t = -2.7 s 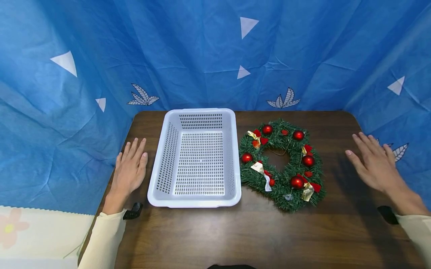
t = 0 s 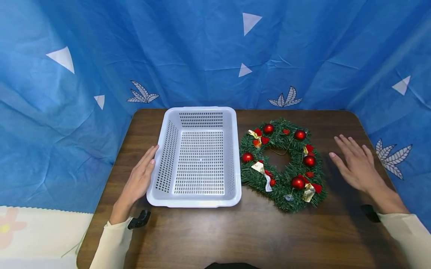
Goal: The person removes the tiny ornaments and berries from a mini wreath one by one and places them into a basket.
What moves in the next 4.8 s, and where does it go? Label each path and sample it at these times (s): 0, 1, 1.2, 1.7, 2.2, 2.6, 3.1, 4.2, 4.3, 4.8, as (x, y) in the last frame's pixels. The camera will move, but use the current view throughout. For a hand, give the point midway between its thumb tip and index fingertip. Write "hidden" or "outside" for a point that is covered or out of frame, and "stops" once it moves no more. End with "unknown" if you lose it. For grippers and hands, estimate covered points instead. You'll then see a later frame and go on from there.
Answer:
small red ball ornament: (300, 135) (300, 135) (300, 135) (300, 135) (300, 135) (299, 135) (299, 135) (297, 130) (297, 129) (292, 126)
right hand: (338, 145) (314, 141) (311, 140) (305, 139) (304, 136) (302, 137) (301, 137) (299, 131) (299, 130) (293, 128)

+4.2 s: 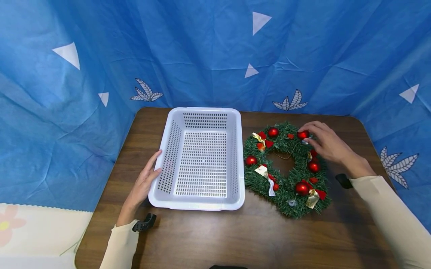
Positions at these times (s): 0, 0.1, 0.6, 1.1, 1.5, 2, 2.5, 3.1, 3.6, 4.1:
small red ball ornament: (303, 134) (303, 134) (297, 131) (284, 131) (276, 134) (258, 138) (234, 149) (221, 160) (222, 159) (193, 178)
right hand: (305, 136) (304, 135) (299, 133) (286, 133) (277, 136) (260, 142) (236, 154) (223, 163) (223, 162) (227, 155)

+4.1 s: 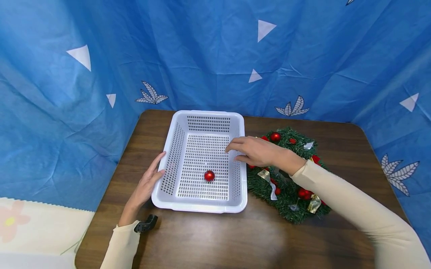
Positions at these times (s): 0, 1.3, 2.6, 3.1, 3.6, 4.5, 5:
right hand: (230, 158) (247, 142) (269, 133) (273, 135) (275, 138) stops

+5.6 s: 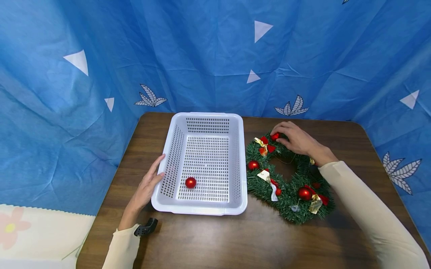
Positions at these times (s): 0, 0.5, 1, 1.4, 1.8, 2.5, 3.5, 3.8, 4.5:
small red ball ornament: (275, 136) (274, 136) (272, 135) (269, 136) (260, 136) (244, 143) (231, 157) (230, 160) (193, 173)
right hand: (275, 138) (275, 137) (273, 138) (269, 138) (260, 138) (244, 147) (230, 162) (230, 164) (232, 161)

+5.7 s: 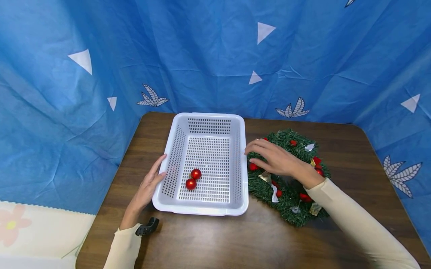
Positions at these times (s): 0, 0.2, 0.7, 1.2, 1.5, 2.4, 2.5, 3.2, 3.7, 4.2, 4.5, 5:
small red ball ornament: (254, 167) (254, 167) (254, 167) (254, 167) (254, 167) (253, 167) (254, 167) (254, 168) (254, 165) (255, 160) (254, 156) (248, 156)
right hand: (249, 160) (251, 161) (253, 162) (255, 165) (255, 169) (255, 168) (255, 168) (254, 171) (255, 168) (256, 163) (256, 160) (249, 160)

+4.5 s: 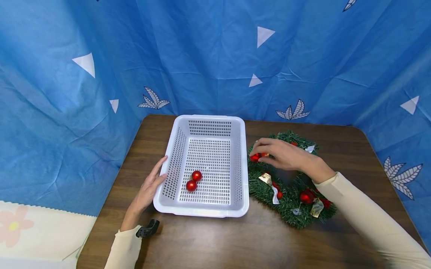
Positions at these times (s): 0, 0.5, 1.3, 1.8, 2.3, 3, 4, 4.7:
small red ball ornament: (254, 157) (248, 156) (234, 163) (231, 167) (208, 148) stops
right hand: (256, 161) (249, 161) (235, 167) (231, 171) (232, 169) (241, 164) (265, 161) (281, 165)

